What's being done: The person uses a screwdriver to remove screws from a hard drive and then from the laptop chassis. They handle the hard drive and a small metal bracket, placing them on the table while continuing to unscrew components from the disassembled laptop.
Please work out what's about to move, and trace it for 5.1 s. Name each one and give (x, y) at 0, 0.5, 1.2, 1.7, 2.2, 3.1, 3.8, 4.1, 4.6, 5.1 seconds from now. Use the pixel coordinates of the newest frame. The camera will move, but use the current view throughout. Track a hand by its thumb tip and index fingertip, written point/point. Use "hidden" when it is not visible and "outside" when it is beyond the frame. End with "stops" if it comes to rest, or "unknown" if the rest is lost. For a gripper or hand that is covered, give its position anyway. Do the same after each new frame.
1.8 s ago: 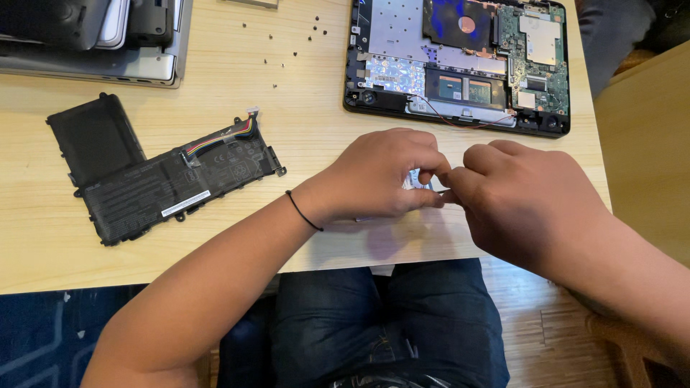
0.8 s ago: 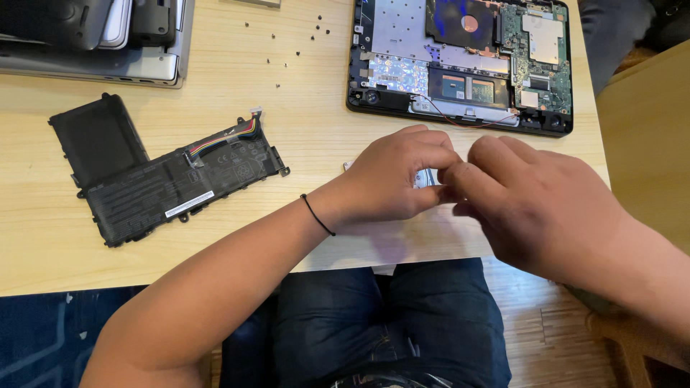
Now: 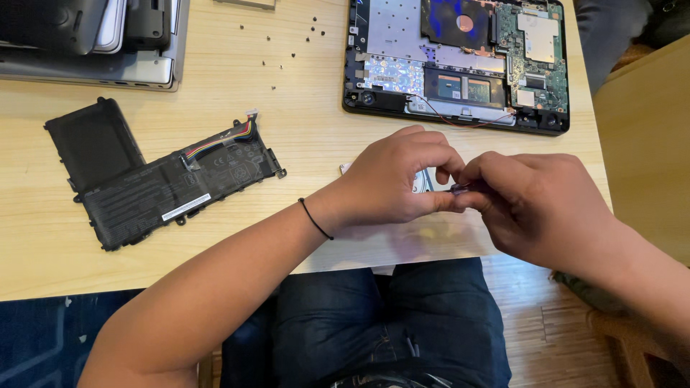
purple-handled screwdriver: (461, 189) (462, 189) (460, 187) hidden hidden hidden hidden hidden (448, 193) (442, 189)
silver hard drive with white label: (415, 183) (413, 183) (407, 184) (411, 175) (411, 178) (400, 183) (410, 177) (408, 176) (395, 176) (395, 173)
left hand: (465, 202)/(455, 188) (458, 198)/(459, 188) (450, 190)/(460, 186) (439, 187)/(452, 187) (447, 190)/(454, 189) (440, 190)/(447, 195) (455, 192)/(452, 184) (448, 193)/(453, 187) (403, 163)/(417, 133) (401, 170)/(407, 143)
right hand: (464, 195)/(474, 192) (461, 188)/(486, 186) (485, 184)/(477, 185) (480, 193)/(454, 175) (487, 193)/(443, 169) (467, 199)/(451, 186) (461, 191)/(452, 190) (465, 193)/(451, 189) (466, 200)/(464, 198) (474, 202)/(462, 186)

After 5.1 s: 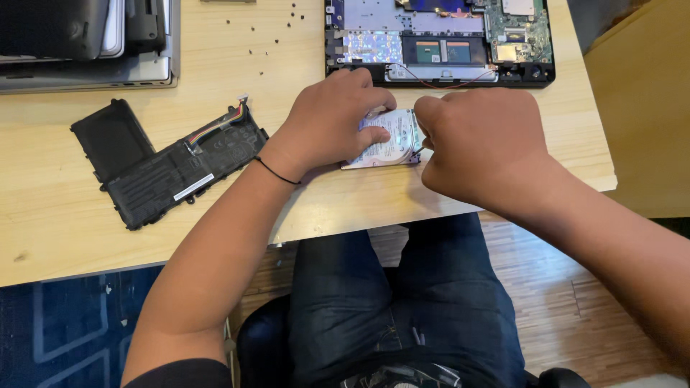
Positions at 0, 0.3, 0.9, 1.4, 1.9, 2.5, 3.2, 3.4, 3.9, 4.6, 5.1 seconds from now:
purple-handled screwdriver: (423, 148) (483, 79) (482, 18) (472, 30) (463, 39) (463, 36) (455, 57) (442, 65) (432, 77) stops
silver hard drive with white label: (381, 140) (378, 141) (375, 156) stops
left hand: (385, 137)/(389, 110) (382, 134)/(389, 102) (378, 153)/(381, 117) (380, 149)/(390, 127) (382, 148)/(396, 126) (382, 151)/(392, 130) (385, 149)/(395, 122) stops
right hand: (454, 156)/(442, 143) (481, 79)/(486, 74) outside/(507, 3) outside/(491, 8) (473, 1)/(472, 19) outside/(469, 17) (463, 25)/(472, 39) (449, 36)/(457, 50) (434, 54)/(445, 64) (432, 63)/(442, 75) (435, 64)/(443, 75)

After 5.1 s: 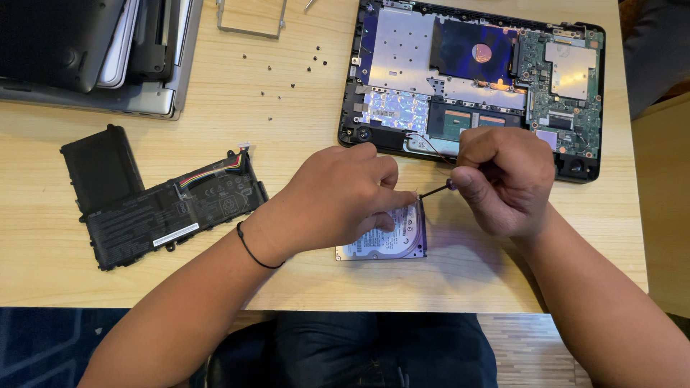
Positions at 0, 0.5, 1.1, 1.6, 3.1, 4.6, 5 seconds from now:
purple-handled screwdriver: (452, 184) (448, 187) (447, 186) (446, 187) (466, 189) (452, 186) (453, 185)
right hand: (458, 171)/(467, 176) (448, 176)/(464, 180) (450, 178)/(465, 179) (449, 178)/(463, 181) (474, 202)/(471, 188) (478, 187)/(464, 186) (473, 189)/(465, 188)

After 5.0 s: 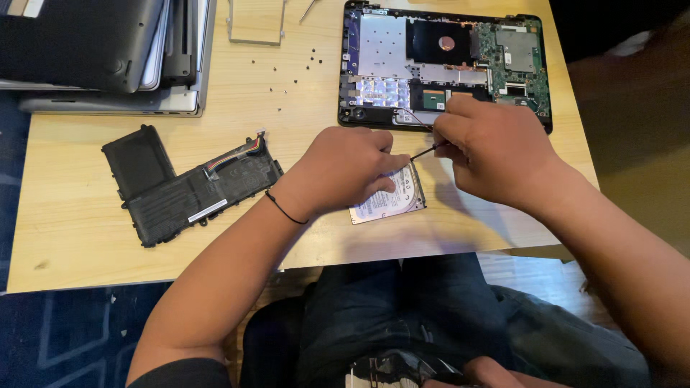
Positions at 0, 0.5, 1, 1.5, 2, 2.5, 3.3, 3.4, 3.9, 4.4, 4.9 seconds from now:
purple-handled screwdriver: (438, 145) (436, 147) (432, 145) (430, 148) (423, 147) (424, 147) (422, 147) (422, 148) (422, 148) (423, 150) (426, 144)
right hand: (454, 147)/(448, 146) (439, 146)/(451, 148) (437, 148)/(439, 142) (439, 153)/(437, 145) (431, 141)/(441, 146) (427, 140)/(434, 145) (425, 142)/(439, 138) (425, 140)/(440, 136) (427, 142)/(440, 137) (425, 144)/(435, 137) (435, 143)/(430, 139)

